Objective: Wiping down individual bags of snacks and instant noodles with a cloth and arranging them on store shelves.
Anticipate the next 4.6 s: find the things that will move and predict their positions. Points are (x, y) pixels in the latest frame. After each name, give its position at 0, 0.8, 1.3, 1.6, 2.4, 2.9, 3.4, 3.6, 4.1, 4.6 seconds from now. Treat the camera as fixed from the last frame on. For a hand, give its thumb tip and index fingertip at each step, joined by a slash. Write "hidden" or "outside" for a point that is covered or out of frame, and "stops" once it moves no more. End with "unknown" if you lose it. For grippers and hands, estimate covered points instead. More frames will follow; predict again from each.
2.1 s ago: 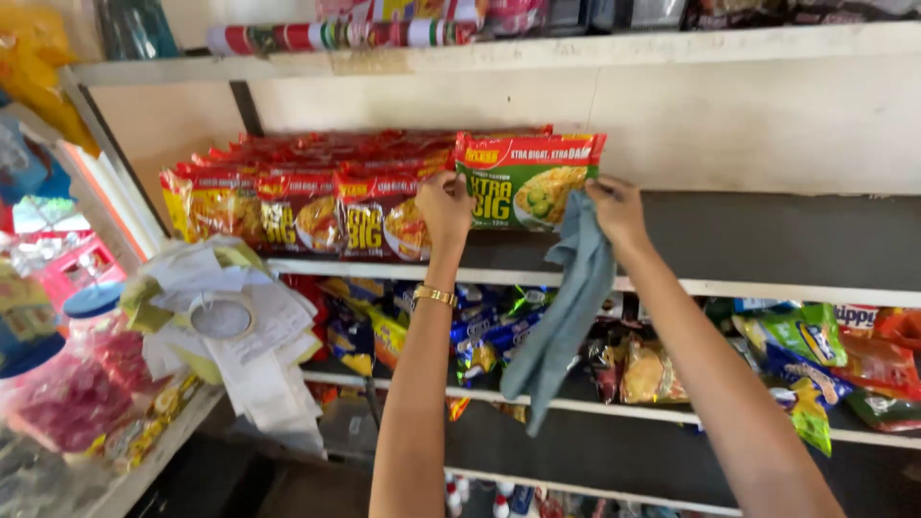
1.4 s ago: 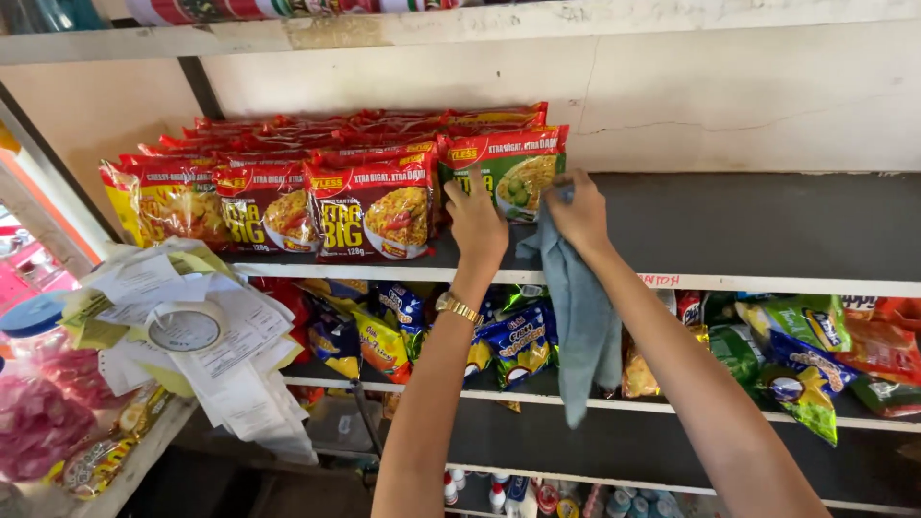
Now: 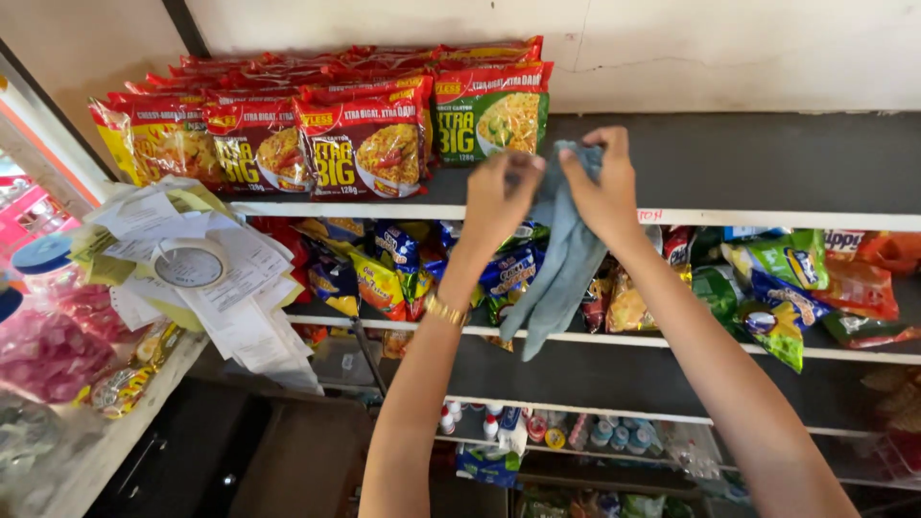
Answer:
green Xtra Big noodle packet: hidden hidden outside outside outside outside outside (642, 507) outside outside
light blue cloth: (561, 252) outside outside outside outside outside outside outside outside outside
left hand: (539, 166)/(532, 162) outside outside outside outside outside (597, 511)/(597, 514) (588, 494)/(594, 492) (586, 509)/(615, 504) outside/(621, 509)
right hand: (566, 152)/(589, 139) outside outside outside outside outside (680, 517)/(683, 504) (699, 499)/(702, 485) outside/(786, 500) outside/(649, 506)

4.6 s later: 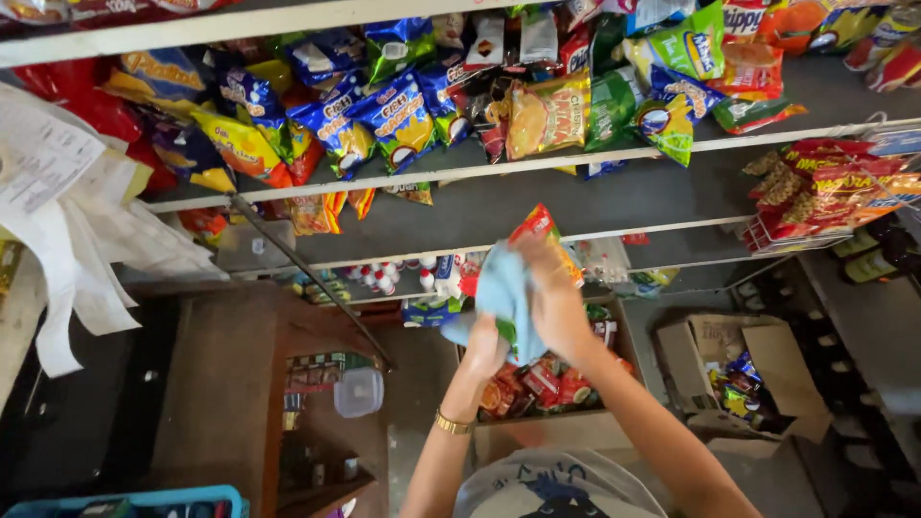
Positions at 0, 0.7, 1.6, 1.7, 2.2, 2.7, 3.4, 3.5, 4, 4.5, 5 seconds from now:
green Xtra Big noodle packet: (530, 273) (522, 314) (514, 304) (511, 312) (516, 281) (526, 259) (551, 292) (551, 294) (542, 287) (533, 253) (516, 299)
light blue cloth: (504, 299) (531, 302) (558, 317) (564, 317) (598, 293) (551, 274) (582, 360) (587, 355) (632, 289) (520, 285) (548, 311)
left hand: (485, 291)/(509, 274) (498, 309)/(521, 300) (467, 306)/(505, 291) (465, 306)/(504, 295) (476, 295)/(514, 281) (521, 301)/(524, 273) (492, 289)/(517, 286) (491, 291)/(519, 285) (486, 289)/(518, 283) (497, 295)/(512, 278) (478, 292)/(515, 282)
right hand: (526, 281)/(517, 248) (533, 286)/(520, 257) (565, 268)/(556, 259) (565, 269)/(566, 270) (629, 255)/(631, 257) (538, 287)/(548, 248) (586, 255)/(592, 243) (594, 254)/(594, 247) (666, 230)/(651, 229) (503, 343)/(478, 300) (547, 259)/(551, 234)

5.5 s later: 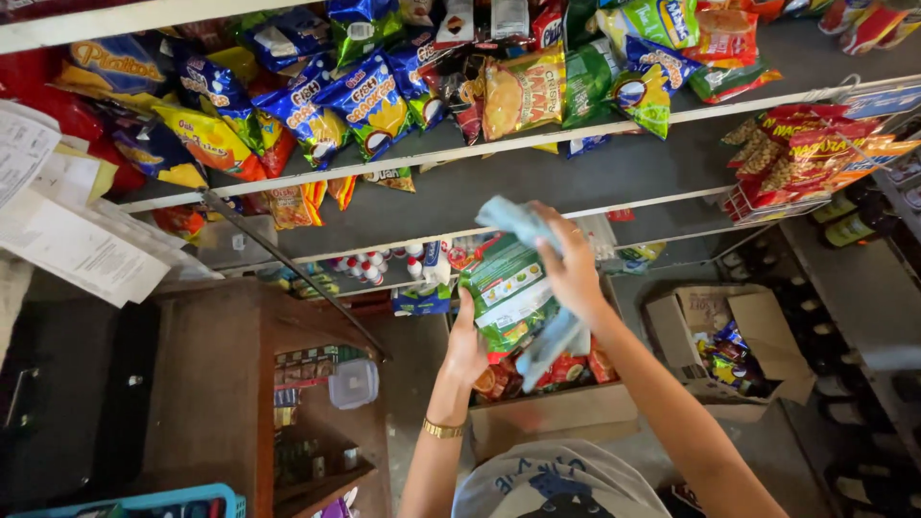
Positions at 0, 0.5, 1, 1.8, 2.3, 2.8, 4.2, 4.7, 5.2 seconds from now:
green Xtra Big noodle packet: (509, 294) (490, 271) (505, 239) (521, 239) (505, 289) (520, 269) (501, 257) (534, 280) (516, 272)
light blue cloth: (547, 295) (587, 249) (500, 289) (525, 271) (553, 338) (535, 273) (519, 324) (551, 354) (656, 252)
left hand: (464, 289)/(502, 280) (429, 274)/(474, 257) (439, 288)/(465, 261) (460, 281)/(486, 265) (450, 295)/(490, 281) (470, 289)/(497, 273) (488, 303)/(485, 258) (486, 284)/(464, 248) (472, 279)/(490, 267)
right hand: (537, 237)/(536, 204) (613, 221)/(610, 223) (490, 311)/(469, 295) (502, 309)/(474, 277) (552, 235)/(548, 224) (535, 294)/(526, 270) (509, 312)/(535, 252) (576, 260)/(560, 253) (679, 232)/(687, 221)

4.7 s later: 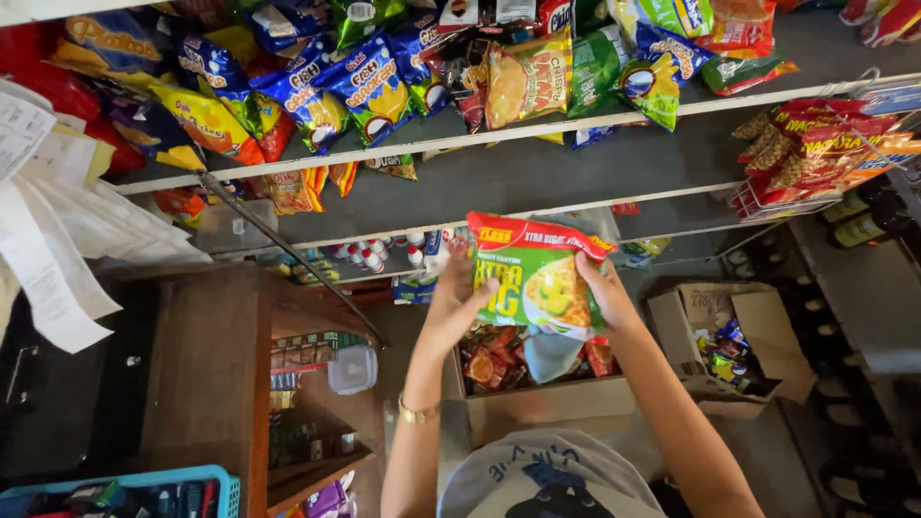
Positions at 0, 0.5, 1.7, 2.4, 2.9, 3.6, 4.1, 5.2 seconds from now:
green Xtra Big noodle packet: (537, 275) (519, 266) (506, 284) (519, 273) (537, 287) (511, 303) (516, 286) (519, 265)
light blue cloth: (553, 350) (662, 248) (544, 245) (569, 317) (640, 248) (545, 289) (650, 254) (515, 303)
left hand: (488, 278)/(466, 241) (474, 273)/(493, 260) (478, 282)/(497, 263) (484, 286)/(497, 271) (518, 311)/(509, 284) (515, 314)/(505, 277) (470, 285)/(468, 273) (465, 276)/(496, 272)
right hand: (580, 255)/(564, 248) (686, 228)/(695, 218) (509, 274)/(498, 232) (588, 232)/(587, 230) (666, 211)/(667, 224) (542, 299)/(549, 271) (675, 238)/(672, 242) (522, 320)/(503, 307)

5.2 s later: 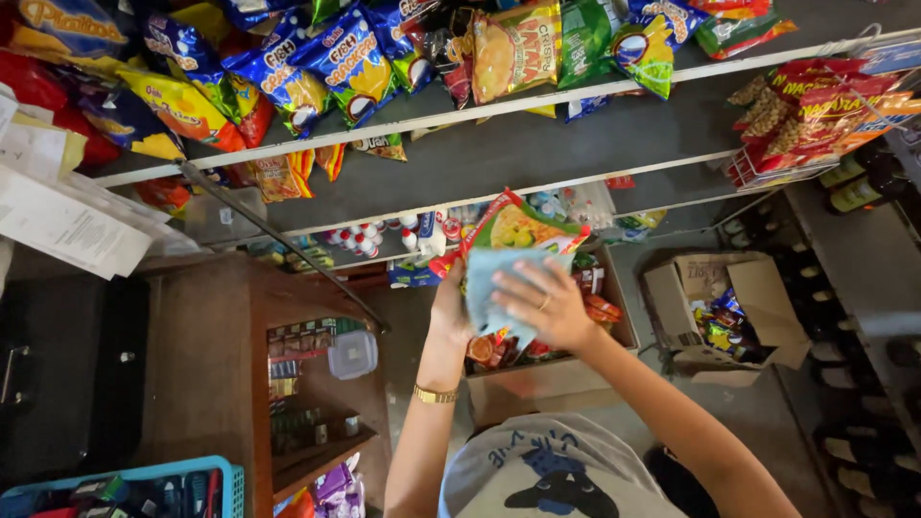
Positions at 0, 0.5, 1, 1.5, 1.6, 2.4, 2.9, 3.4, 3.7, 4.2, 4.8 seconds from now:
green Xtra Big noodle packet: (511, 248) (488, 277) (478, 255) (523, 250) (518, 258) (511, 210) (497, 265) (518, 264) (500, 277) (479, 234) (494, 226)
light blue cloth: (507, 288) (599, 243) (497, 239) (531, 318) (592, 226) (494, 264) (534, 265) (502, 266) (535, 300) (557, 245) (534, 316)
left hand: (456, 260)/(488, 255) (447, 265)/(475, 252) (464, 270)/(483, 241) (458, 260)/(455, 237) (471, 266)/(479, 247) (483, 278)/(484, 251) (463, 267)/(484, 253) (481, 276)/(499, 266) (471, 272)/(496, 263) (456, 261)/(472, 248) (492, 287)/(450, 243)
right hand: (514, 305)/(494, 292) (631, 213)/(638, 195) (489, 296)/(502, 235) (571, 234)/(572, 212) (560, 238)/(573, 202) (472, 320)/(464, 254) (547, 224)/(550, 200) (501, 273)/(493, 237) (534, 228)/(538, 194) (564, 230)/(566, 206) (523, 247)/(540, 217)

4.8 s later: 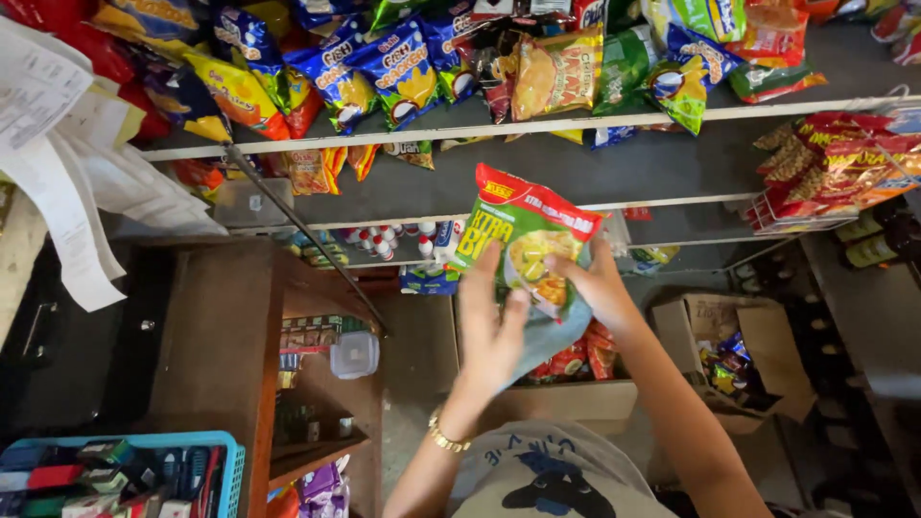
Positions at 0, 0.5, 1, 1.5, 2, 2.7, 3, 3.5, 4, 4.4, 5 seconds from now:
green Xtra Big noodle packet: (524, 239) (497, 268) (485, 242) (449, 160) outside outside outside outside outside outside outside
light blue cloth: (553, 331) (577, 319) (567, 295) (567, 222) (489, 34) (469, 9) (456, 6) (456, 35) (446, 20) (446, 20) (522, 156)
left hand: (520, 295)/(483, 250) (482, 287)/(471, 266) (416, 257)/(424, 262) (351, 180)/(356, 187) outside outside outside outside outside outside (302, 97)/(301, 77)
right hand: (549, 262)/(567, 236) (568, 266)/(578, 233) (562, 230)/(565, 230) (540, 141)/(549, 139) outside outside outside outside outside outside (555, 71)/(584, 34)

